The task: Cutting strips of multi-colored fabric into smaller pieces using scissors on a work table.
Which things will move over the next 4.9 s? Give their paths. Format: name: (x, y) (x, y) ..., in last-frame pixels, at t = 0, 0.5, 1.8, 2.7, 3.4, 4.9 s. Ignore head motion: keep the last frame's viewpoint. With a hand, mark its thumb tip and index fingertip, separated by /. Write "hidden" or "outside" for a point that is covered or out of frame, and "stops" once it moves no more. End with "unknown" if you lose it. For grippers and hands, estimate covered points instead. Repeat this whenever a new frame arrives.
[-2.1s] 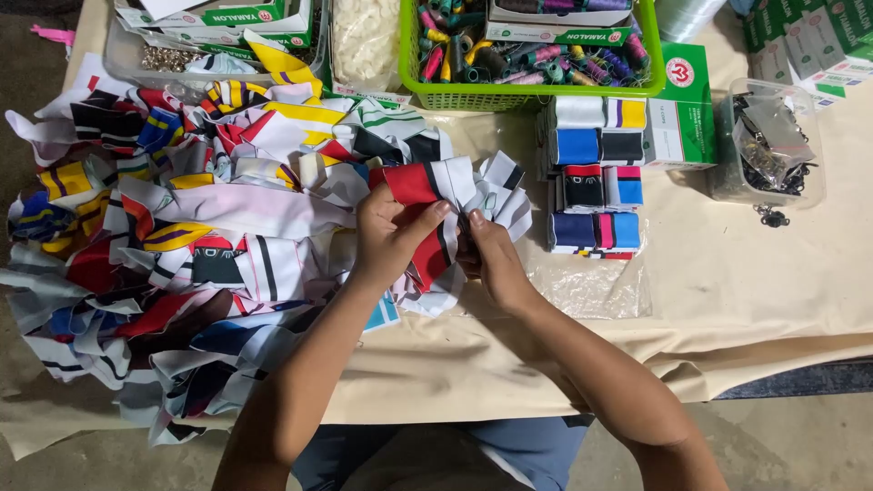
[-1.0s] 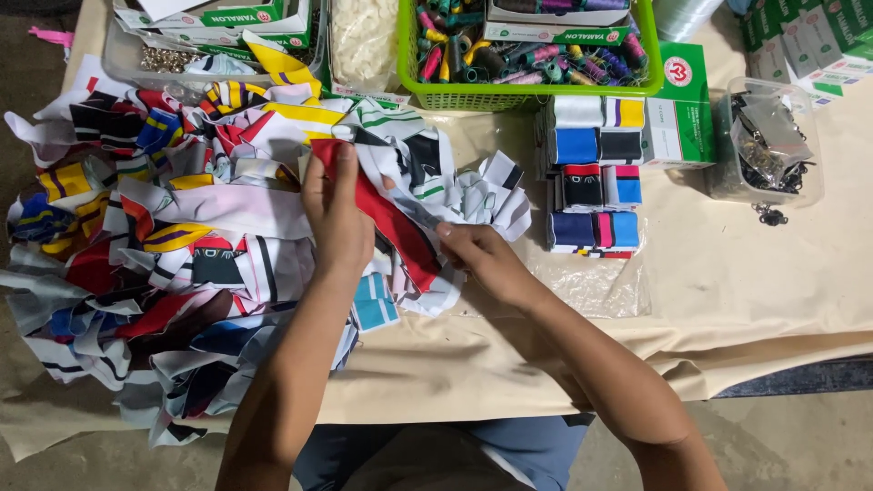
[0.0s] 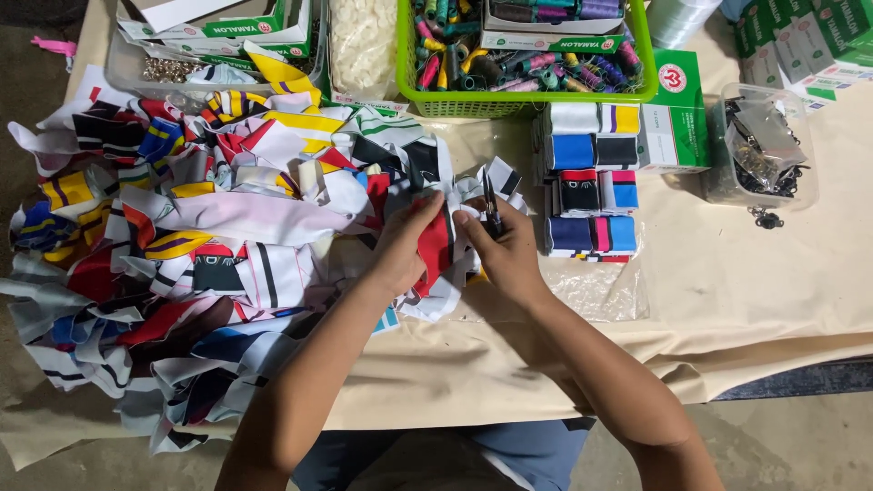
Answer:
red, white and black fabric strip: (436, 243) (433, 224) stops
small black scissors: (490, 207) (513, 191) (462, 224) stops
left hand: (450, 184)/(452, 202) (415, 179)/(411, 189) (453, 225)/(442, 213) (442, 204)/(422, 185) (445, 207)/(428, 187) (451, 216)/(439, 191)
right hand: (456, 211)/(461, 221) (474, 195)/(480, 189) (472, 203)/(454, 249) (475, 202)/(456, 252) (469, 204)/(469, 255) (468, 207)/(479, 255)

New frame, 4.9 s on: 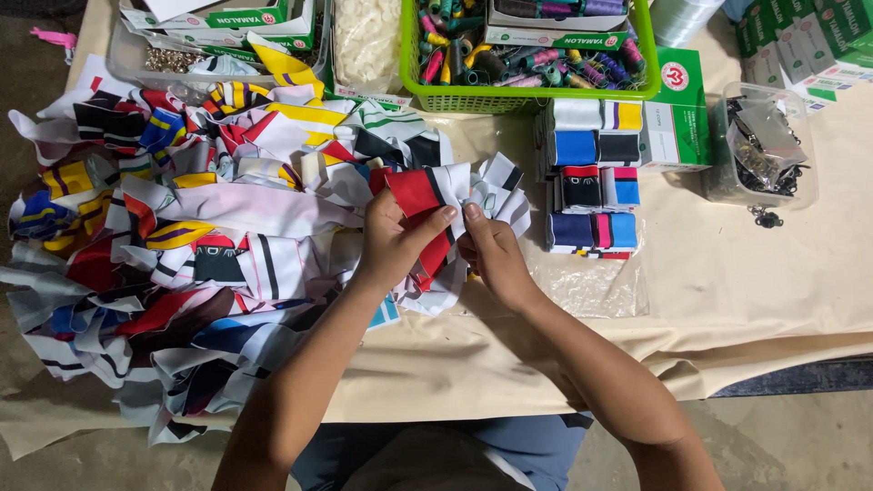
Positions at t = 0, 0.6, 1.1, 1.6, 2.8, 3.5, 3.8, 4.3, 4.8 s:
left hand: (453, 212)/(441, 187) (435, 197)/(425, 179) (451, 207)/(437, 191) (452, 209)/(436, 194) (456, 212)/(441, 194) (461, 217)/(450, 197) (461, 218)/(450, 201) (469, 220)/(456, 205) (463, 219)/(448, 201)
right hand: (470, 203)/(480, 251) (468, 205)/(459, 258) (473, 206)/(467, 256) (471, 205)/(479, 255) (478, 204)/(474, 253) (479, 200)/(480, 250) stops

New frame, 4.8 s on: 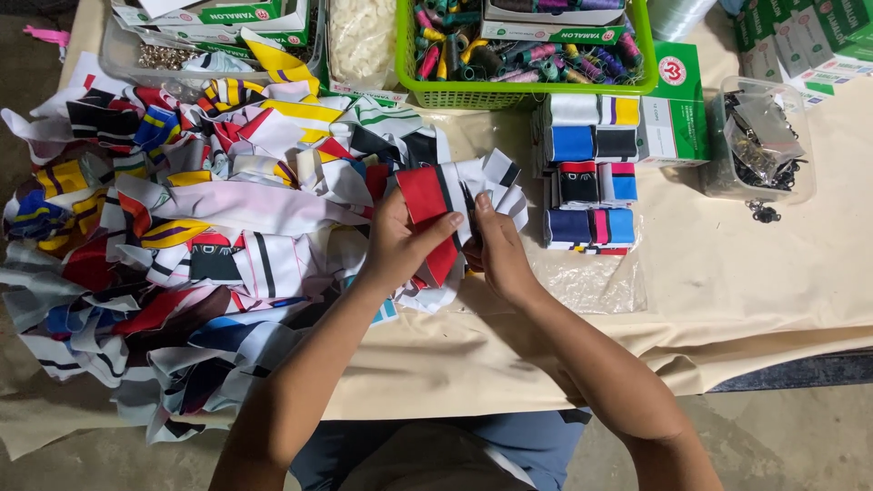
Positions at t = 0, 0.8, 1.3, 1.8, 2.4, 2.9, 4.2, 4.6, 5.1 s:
red, white and black fabric strip: (436, 217) (432, 234) (441, 237) (432, 227) (426, 222) (433, 226) (428, 217) stops
small black scissors: (472, 214) (482, 194) (506, 174) (519, 171) (458, 221) stops
left hand: (461, 216)/(446, 198) (440, 186)/(439, 200) (457, 191)/(454, 202) (433, 182)/(429, 178) (435, 192)/(433, 184) (430, 190)/(421, 195) (440, 200)/(432, 190) stops
right hand: (482, 193)/(476, 243) (455, 204)/(465, 224) (484, 195)/(485, 205) (497, 173)/(492, 167) (469, 201)/(455, 249) (475, 202)/(467, 251) (463, 203)/(466, 246) (465, 201)/(469, 248) (470, 199)/(472, 246)

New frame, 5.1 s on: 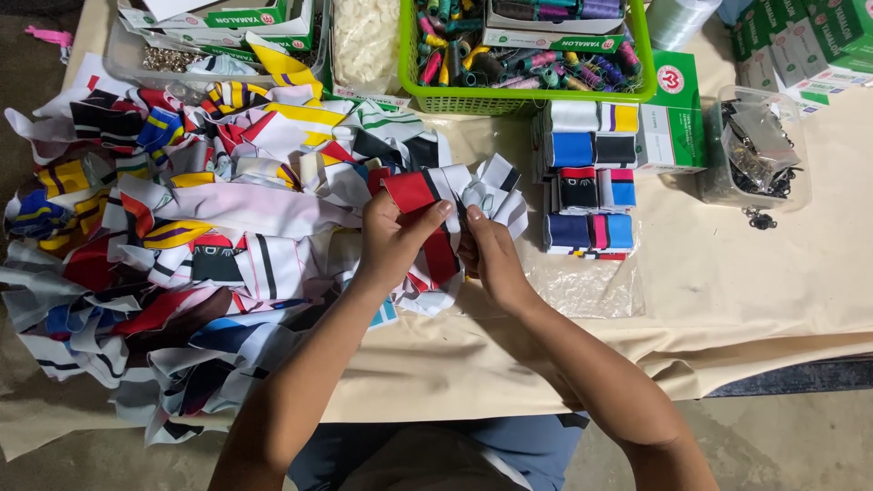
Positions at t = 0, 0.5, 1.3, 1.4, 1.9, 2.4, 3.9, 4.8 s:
red, white and black fabric strip: (434, 222) (434, 223) (437, 223) (437, 223) (441, 223) (442, 224) (427, 231) (413, 221)
small black scissors: (462, 222) (462, 222) (466, 219) (466, 219) (471, 219) (471, 219) (488, 197) (482, 178)
left hand: (447, 207)/(438, 200) (450, 207)/(438, 202) (456, 214)/(448, 197) (455, 213)/(447, 195) (462, 216)/(455, 204) (463, 219)/(455, 205) (420, 181)/(416, 191) (422, 174)/(406, 158)
right hand: (472, 204)/(473, 250) (471, 205)/(473, 252) (475, 205)/(471, 249) (472, 203)/(473, 251) (482, 204)/(470, 247) (480, 203)/(469, 248) (453, 213)/(456, 212) (489, 190)/(486, 183)

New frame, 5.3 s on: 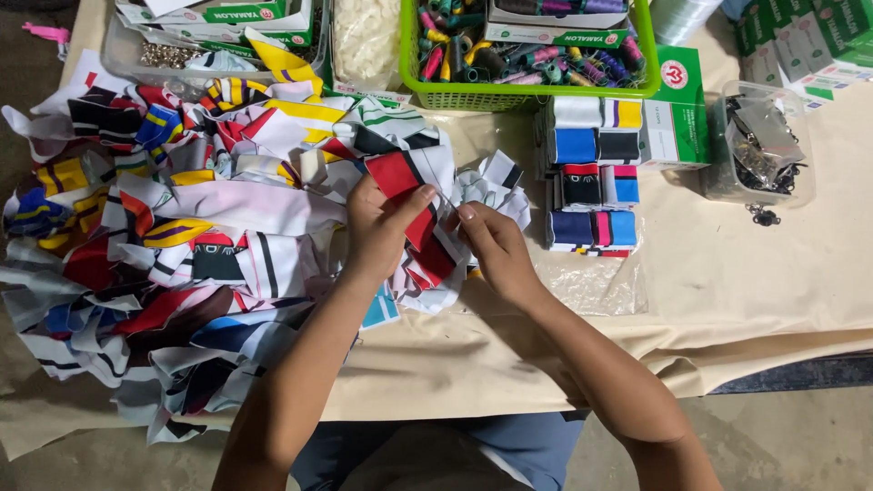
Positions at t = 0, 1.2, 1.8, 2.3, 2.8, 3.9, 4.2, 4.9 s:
red, white and black fabric strip: (419, 215) (431, 217) (430, 217) (435, 219) stops
left hand: (433, 190)/(417, 168) (450, 201)/(437, 181) (449, 201)/(437, 181) (456, 206)/(445, 182) (454, 204)/(445, 185) (440, 192)/(430, 188) (441, 192)/(432, 189) (451, 196)/(440, 189)
right hand: (465, 203)/(444, 228) (472, 203)/(468, 244) (474, 202)/(468, 242) (478, 201)/(468, 243) (476, 201)/(465, 243) (469, 206)/(461, 249) (470, 203)/(465, 248) (475, 201)/(468, 245)

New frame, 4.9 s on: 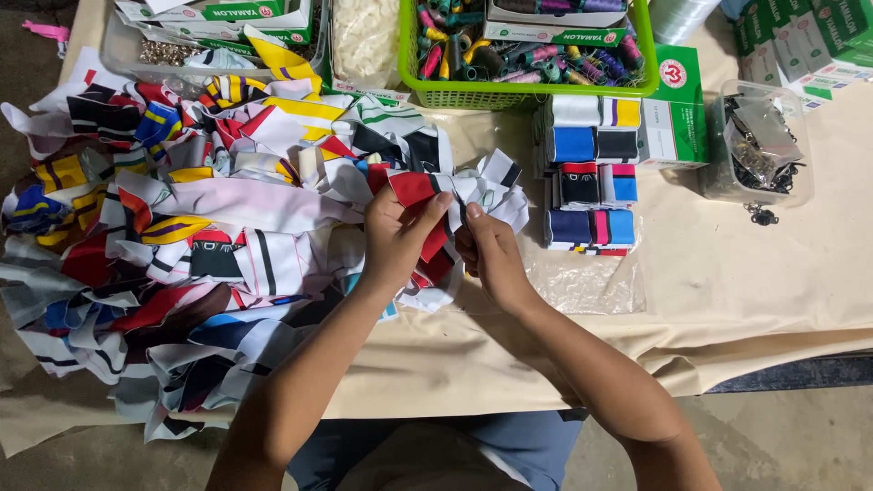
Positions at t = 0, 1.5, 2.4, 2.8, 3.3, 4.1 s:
left hand: (449, 194)/(438, 187) (429, 170)/(399, 176) (428, 189)/(427, 205) (444, 197)/(437, 185) stops

